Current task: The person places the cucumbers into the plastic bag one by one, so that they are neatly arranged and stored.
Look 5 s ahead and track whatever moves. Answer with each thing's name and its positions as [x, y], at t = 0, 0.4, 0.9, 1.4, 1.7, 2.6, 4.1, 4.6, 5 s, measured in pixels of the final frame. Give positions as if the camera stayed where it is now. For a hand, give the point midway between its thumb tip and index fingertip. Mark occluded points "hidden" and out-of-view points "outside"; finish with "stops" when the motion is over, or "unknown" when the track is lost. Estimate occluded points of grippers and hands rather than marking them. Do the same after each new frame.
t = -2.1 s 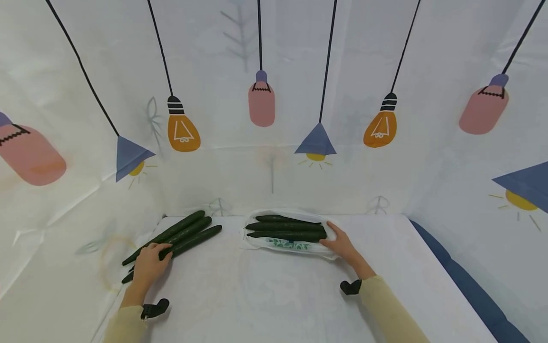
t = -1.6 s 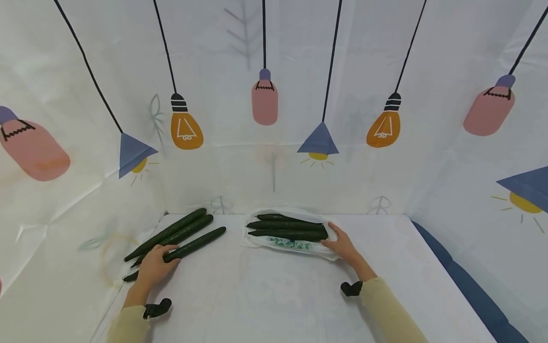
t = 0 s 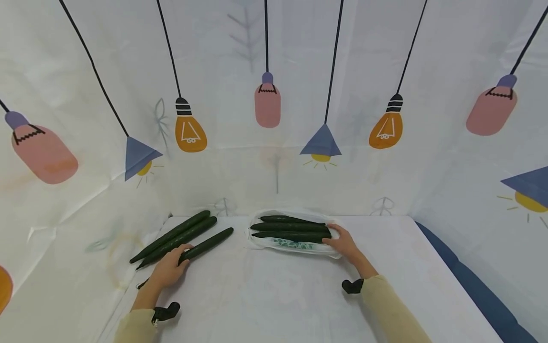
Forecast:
dark green cucumber: [186, 255] [187, 257] [193, 243] [217, 231] [232, 227] [265, 217] [294, 217] stops
left hand: [188, 257] [196, 255] [201, 244] [223, 233] [238, 228] [270, 218] [298, 220] [297, 222] [296, 224]

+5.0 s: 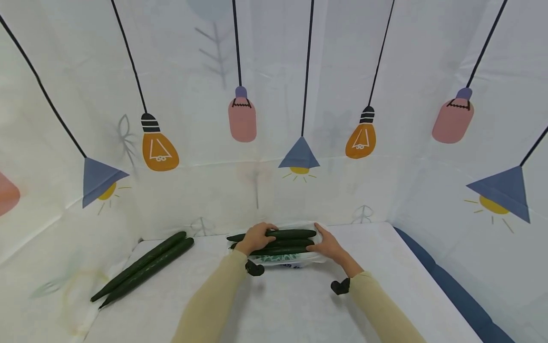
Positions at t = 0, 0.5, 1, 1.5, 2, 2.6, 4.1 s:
left hand: [277, 237] [269, 236] [251, 235] [218, 239] [183, 247] [155, 259] [162, 274]

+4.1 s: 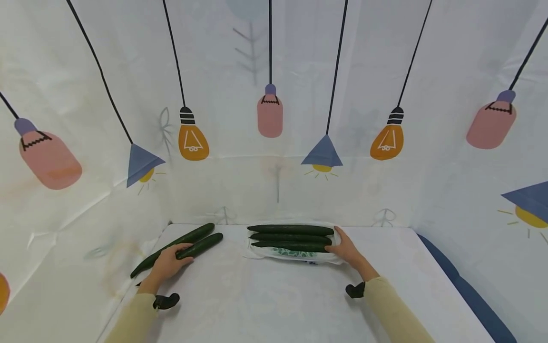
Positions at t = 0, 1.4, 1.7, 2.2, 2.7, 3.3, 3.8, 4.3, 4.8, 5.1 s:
dark green cucumber: [182, 254] [215, 235] [231, 232] [249, 229] [263, 228] [279, 230] [288, 232] [294, 235] stops
left hand: [189, 255] [225, 238] [240, 235] [258, 231] [272, 230] [287, 233] [297, 235] [307, 239] stops

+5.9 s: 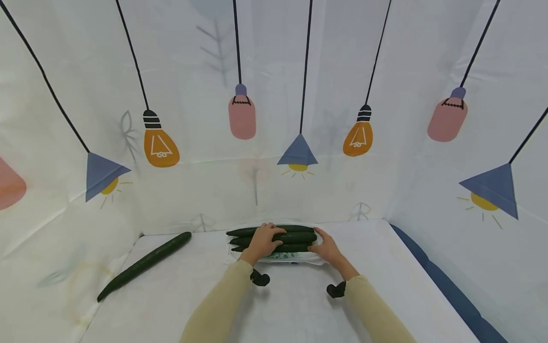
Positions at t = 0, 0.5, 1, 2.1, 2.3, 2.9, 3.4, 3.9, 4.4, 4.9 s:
dark green cucumber: [145, 263] [145, 263] [145, 263] [145, 263] [145, 263] [145, 261] [145, 261] [146, 267] [150, 269] [155, 268]
left hand: [285, 240] [284, 241] [269, 236] [190, 241] [178, 245] [146, 258] [141, 261] [150, 263] [158, 265] [165, 263]

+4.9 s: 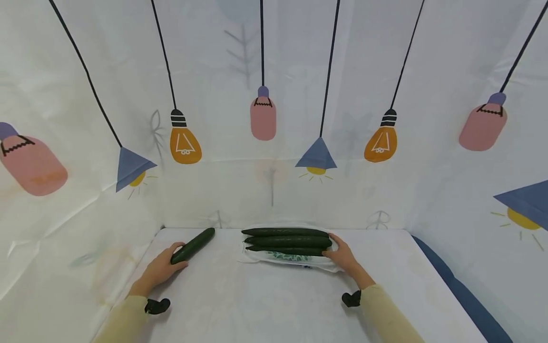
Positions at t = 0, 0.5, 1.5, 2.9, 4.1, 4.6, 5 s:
dark green cucumber: [174, 260] [183, 250] [219, 231] [263, 228] [284, 227] stops
left hand: [183, 256] [189, 249] [226, 232] [269, 229] [291, 231] [294, 230] [296, 231]
right hand: [328, 246] [329, 245] [327, 239] [330, 231] [335, 234] stops

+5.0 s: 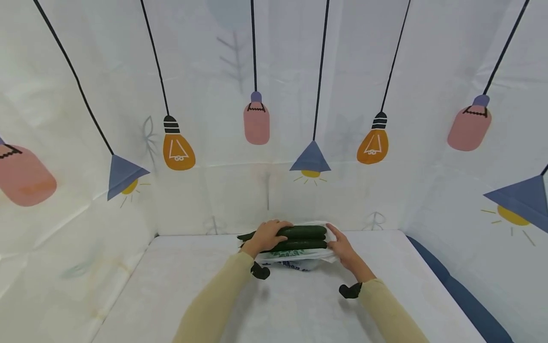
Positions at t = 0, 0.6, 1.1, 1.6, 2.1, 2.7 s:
left hand: [291, 235] [292, 239] [287, 238] [267, 237] [235, 242] [222, 259]

